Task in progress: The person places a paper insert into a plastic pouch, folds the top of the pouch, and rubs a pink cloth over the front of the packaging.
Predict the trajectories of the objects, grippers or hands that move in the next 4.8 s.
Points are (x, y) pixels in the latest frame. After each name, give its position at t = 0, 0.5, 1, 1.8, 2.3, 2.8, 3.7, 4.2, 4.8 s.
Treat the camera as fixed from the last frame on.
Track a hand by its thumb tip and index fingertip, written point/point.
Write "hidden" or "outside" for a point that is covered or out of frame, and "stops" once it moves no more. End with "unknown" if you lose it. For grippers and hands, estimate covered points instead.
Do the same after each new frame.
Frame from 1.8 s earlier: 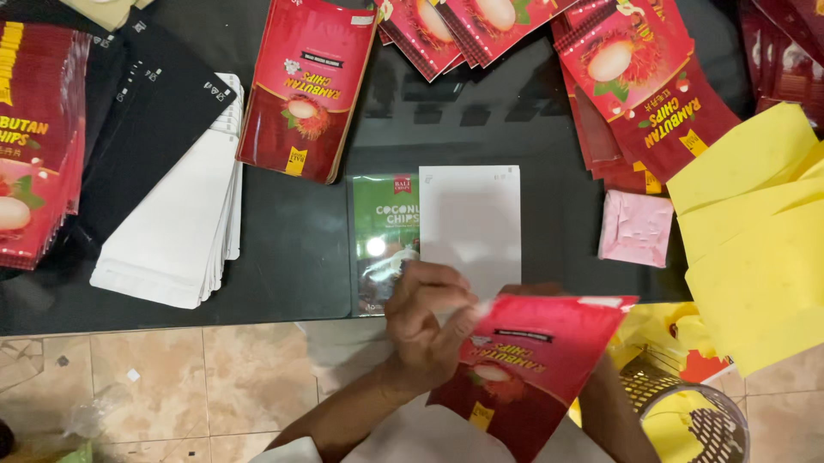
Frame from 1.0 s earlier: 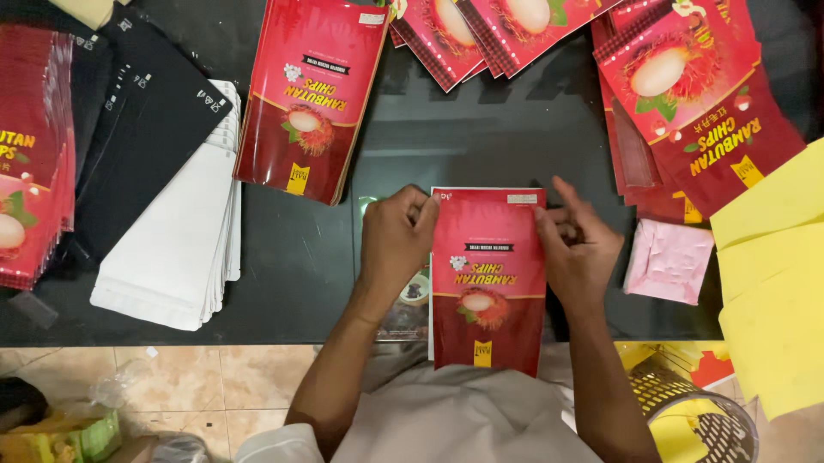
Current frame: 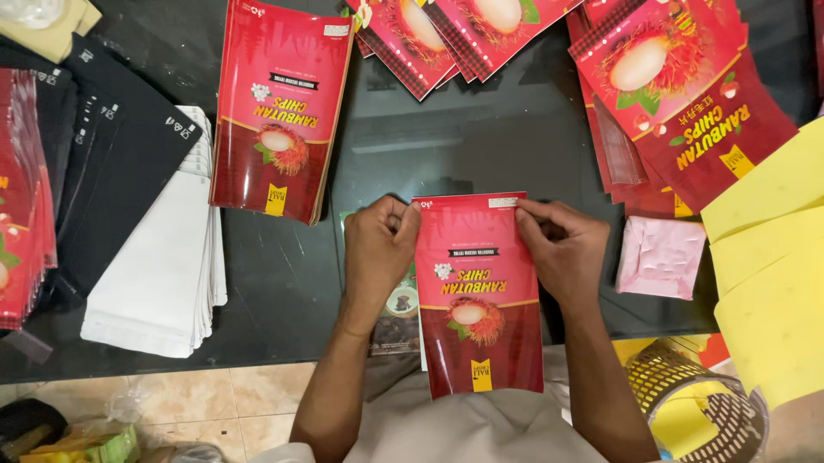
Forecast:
red rambutan chips back label: (478, 293) (499, 300) (520, 331) (447, 301) (454, 296) (450, 293) (471, 235) (475, 246) (479, 242)
white plastic pouch: (472, 283) (492, 333) (511, 372) (449, 332) (454, 335) (451, 322) (465, 256) (463, 271) (467, 273)
folded pink cloth: (661, 257) (661, 257) (661, 257) (661, 257) (661, 257) (655, 253) (476, 222) (452, 190) (435, 198)
yellow backing sheet: hidden hidden hidden (593, 268) (802, 367) hidden hidden hidden hidden
left hand: (415, 207)/(415, 229) (419, 281)/(430, 265) (436, 368)/(455, 258) (400, 358)/(378, 261) (473, 322)/(471, 263) (408, 376)/(410, 328) (500, 364)/(516, 344) (502, 369)/(518, 346) (451, 365)/(460, 325)
right hand: (519, 214)/(518, 203) (513, 247)/(493, 211) (518, 296)/(510, 264) (643, 305)/(651, 301) (442, 309)/(469, 249) (599, 303)/(676, 238) (497, 252)/(469, 220) (480, 212)/(449, 187) (471, 219)/(432, 197)

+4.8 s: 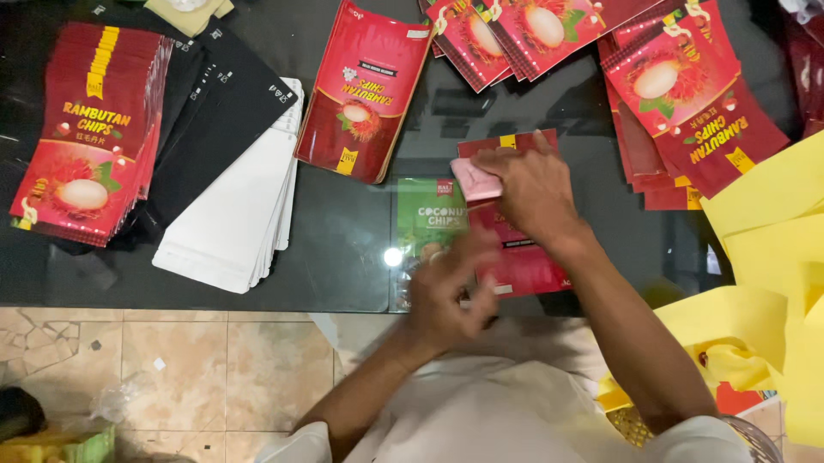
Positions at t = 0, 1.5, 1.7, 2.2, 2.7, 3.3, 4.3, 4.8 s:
red rambutan chips back label: (515, 216) (504, 213) (505, 215) (484, 242) (472, 240) (472, 247) (465, 245) (497, 283)
white plastic pouch: (515, 216) (505, 213) (506, 215) (485, 243) (473, 240) (474, 247) (466, 245) (498, 284)
folded pink cloth: (478, 179) (540, 273) (530, 170) (538, 319) (504, 238) (570, 346) (603, 298) (612, 235)
left hand: (499, 292)/(507, 258) (552, 326)/(558, 306) (589, 303)/(579, 265) (484, 290)/(480, 266) (483, 292)/(459, 219) (481, 294)/(470, 228) (543, 280)/(518, 207) (511, 327)/(517, 307)
right hand: (509, 196)/(477, 174) (553, 274)/(536, 247) (548, 171)/(531, 162) (549, 325)/(529, 294) (511, 239)/(498, 219) (600, 368)/(570, 339) (590, 297)/(582, 286) (583, 295)/(562, 279)

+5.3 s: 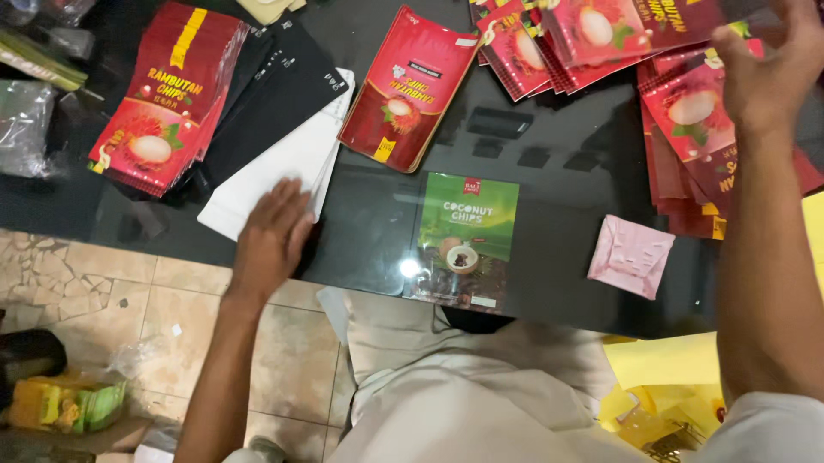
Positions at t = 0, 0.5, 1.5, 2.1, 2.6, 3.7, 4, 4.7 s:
white plastic pouch: (273, 174) (502, 242) (504, 228) (504, 228) (504, 228) (504, 225) (508, 223) (510, 240)
red rambutan chips front label: (715, 135) (741, 111) (515, 332) (571, 362) (523, 325) (505, 236) (506, 234) (509, 246)
yellow backing sheet: hidden hidden (533, 261) (580, 302) hidden hidden hidden hidden
left hand: (313, 218)/(311, 193) (563, 321)/(557, 276) (524, 273)/(535, 261) (553, 333)/(548, 330) (479, 261)/(474, 261) (467, 175)/(466, 195) (466, 176)/(466, 196) (467, 178)/(452, 196)
right hand: (711, 30)/(751, 1) (717, 154)/(720, 170) (528, 272)/(532, 260) (603, 321)/(588, 286) (603, 328)/(560, 270) (551, 194)/(549, 185) (554, 190)/(551, 182) (550, 196)/(551, 187)

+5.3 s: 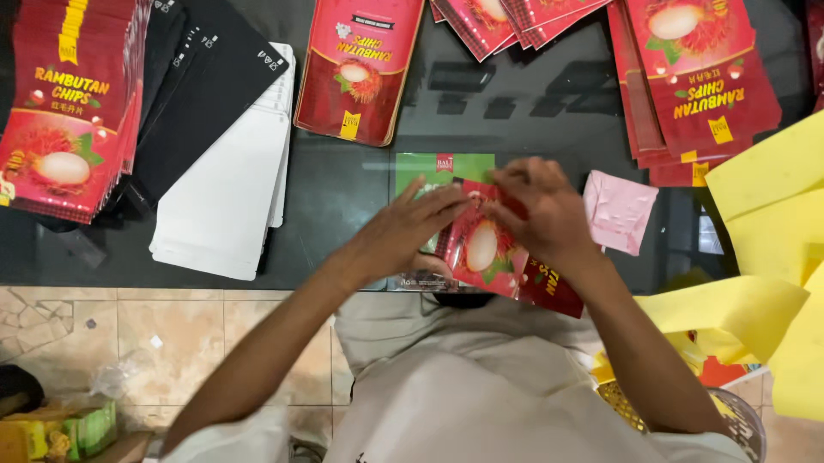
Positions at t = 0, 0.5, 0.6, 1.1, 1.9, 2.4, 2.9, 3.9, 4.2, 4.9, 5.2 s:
folded pink cloth: (618, 211) (618, 211) (618, 211) (618, 211) (618, 211) (618, 211) (694, 231) (503, 179) (497, 225) (462, 149) (520, 279)
white plastic pouch: (515, 251) (525, 235) (527, 229) (533, 226) (515, 225) (517, 218) (521, 223) (501, 168) (510, 174) stops
red rambutan chips front label: (515, 251) (521, 234) (524, 228) (457, 242) (506, 224) (514, 218) (519, 223) (501, 169) (510, 176) stops
yellow backing sheet: hidden hidden hidden (493, 233) (606, 214) outside outside hidden hidden hidden hidden
left hand: (457, 281)/(468, 209) (458, 274)/(462, 195) (461, 261)/(462, 196) (463, 261)/(464, 197) (521, 239)/(488, 175) (525, 232)/(543, 185) (463, 263)/(472, 232) (535, 287)/(547, 274) (528, 295)/(535, 292) (530, 291)/(552, 273) (526, 292)/(527, 284)
right hand: (488, 207)/(494, 186) (592, 214)/(582, 185) (576, 208)/(577, 172) (586, 223)/(503, 190) (650, 239)/(670, 215) (519, 234)/(542, 179) (642, 253)/(712, 195) (517, 194)/(504, 163) (510, 225)/(501, 198) (484, 166)/(468, 137) (526, 261)/(519, 248)

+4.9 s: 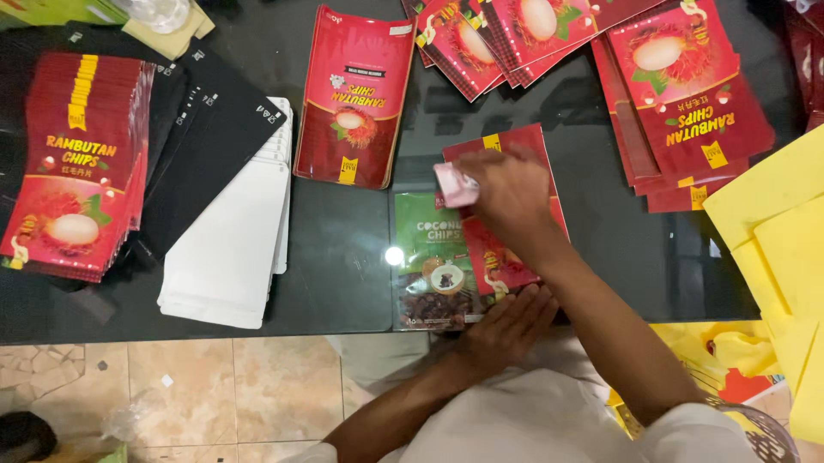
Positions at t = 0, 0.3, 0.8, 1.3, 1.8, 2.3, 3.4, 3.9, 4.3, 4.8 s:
folded pink cloth: (457, 184) (524, 312) (514, 169) (527, 297) (542, 370) (556, 307) (605, 301) (560, 195) (611, 323) (688, 260)
white plastic pouch: (506, 210) (511, 209) (518, 214) (515, 230) (529, 229) (528, 261) (501, 266) (497, 264) (499, 263) (518, 249)
red rambutan chips front label: (506, 210) (508, 208) (510, 212) (508, 221) (520, 223) (512, 260) (482, 260) (484, 263) (483, 258) hidden
left hand: (534, 325)/(555, 305) (530, 324)/(531, 316) (496, 290)/(494, 197) (494, 211)/(480, 173) (559, 249)/(533, 198) (526, 306)/(492, 230) (557, 279)/(544, 212) (556, 287)/(534, 202) (562, 284)/(547, 222) (554, 324)/(558, 335)
right hand: (480, 200)/(461, 175) (527, 295)/(519, 282) (534, 184)/(508, 159) (546, 301)/(523, 284) (555, 365)/(532, 350) (547, 305)/(543, 285) (606, 317)/(580, 285) (559, 195)/(544, 197) (615, 324)/(591, 312) (711, 260)/(706, 208)

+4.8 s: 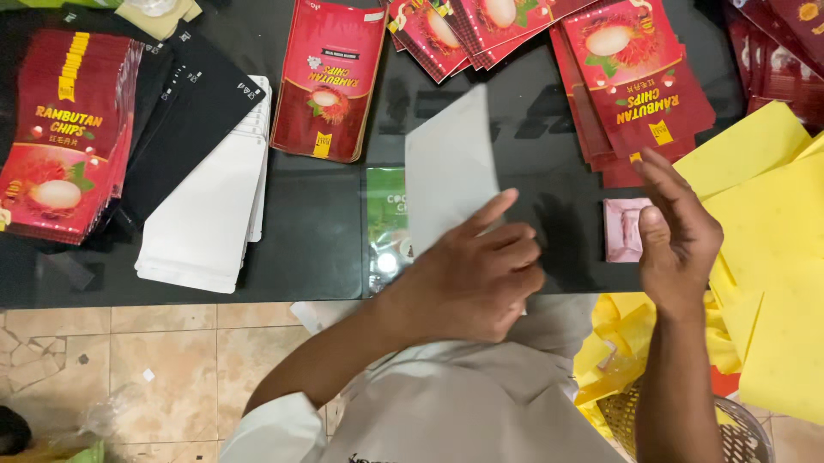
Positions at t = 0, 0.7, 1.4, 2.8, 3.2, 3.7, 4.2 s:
white plastic pouch: (453, 180) (475, 226) (472, 197) stops
red rambutan chips back label: (328, 77) (328, 80) (543, 254) (514, 320) (528, 309) (495, 253) (478, 221)
left hand: (507, 277)/(510, 287) (355, 139)/(349, 144) (510, 270)/(513, 235) (507, 273)/(514, 258) (474, 261)/(473, 257) (437, 200)/(440, 210) (429, 162)/(429, 180)
right hand: (643, 210)/(641, 166) (477, 267)/(488, 218) (565, 263)/(569, 248) (547, 266)/(546, 220) (534, 305)/(518, 285) (527, 200)/(529, 191) (517, 172)/(512, 160)

